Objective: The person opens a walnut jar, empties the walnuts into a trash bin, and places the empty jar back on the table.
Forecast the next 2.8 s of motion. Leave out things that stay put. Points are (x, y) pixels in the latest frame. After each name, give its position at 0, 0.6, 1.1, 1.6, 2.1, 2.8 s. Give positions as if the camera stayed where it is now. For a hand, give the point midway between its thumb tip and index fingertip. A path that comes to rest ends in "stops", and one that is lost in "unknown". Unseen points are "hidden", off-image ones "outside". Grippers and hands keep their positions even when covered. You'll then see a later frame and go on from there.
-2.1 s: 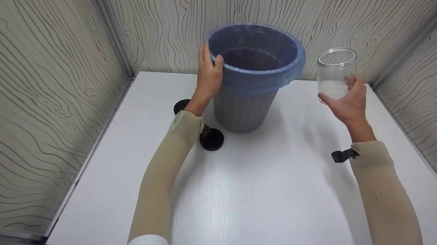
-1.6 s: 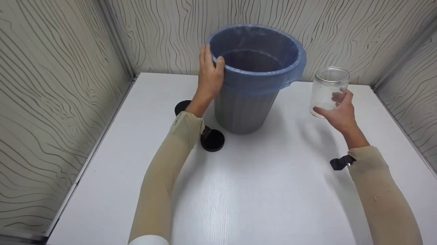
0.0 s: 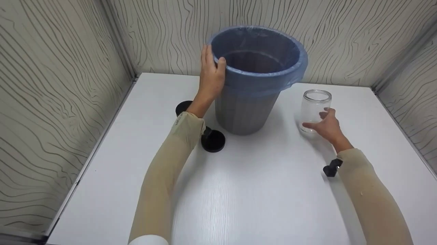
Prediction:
right hand: (320, 121) (317, 123) (318, 125) (318, 126) (319, 126) (325, 131)

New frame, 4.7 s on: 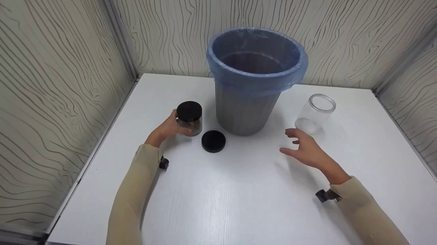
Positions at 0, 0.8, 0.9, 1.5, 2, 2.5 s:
small clear walnut jar: (190, 124) (191, 123) (191, 122) (196, 121) (212, 126) (230, 129)
black round jar lid: (189, 111) (190, 110) (190, 110) (199, 107) (218, 114) (237, 120)
left hand: (193, 126) (201, 124) (199, 124) (202, 121) (219, 127) (236, 134)
right hand: (287, 146) (278, 145) (277, 144) (275, 143) (275, 140) (271, 136)

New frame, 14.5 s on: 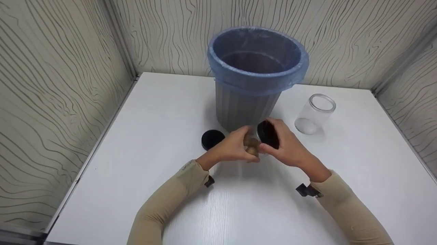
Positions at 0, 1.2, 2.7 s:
small clear walnut jar: (253, 141) (252, 143) (246, 135)
black round jar lid: (268, 135) (269, 137) (282, 131)
left hand: (264, 150) (262, 153) (249, 145)
right hand: (267, 138) (268, 142) (283, 134)

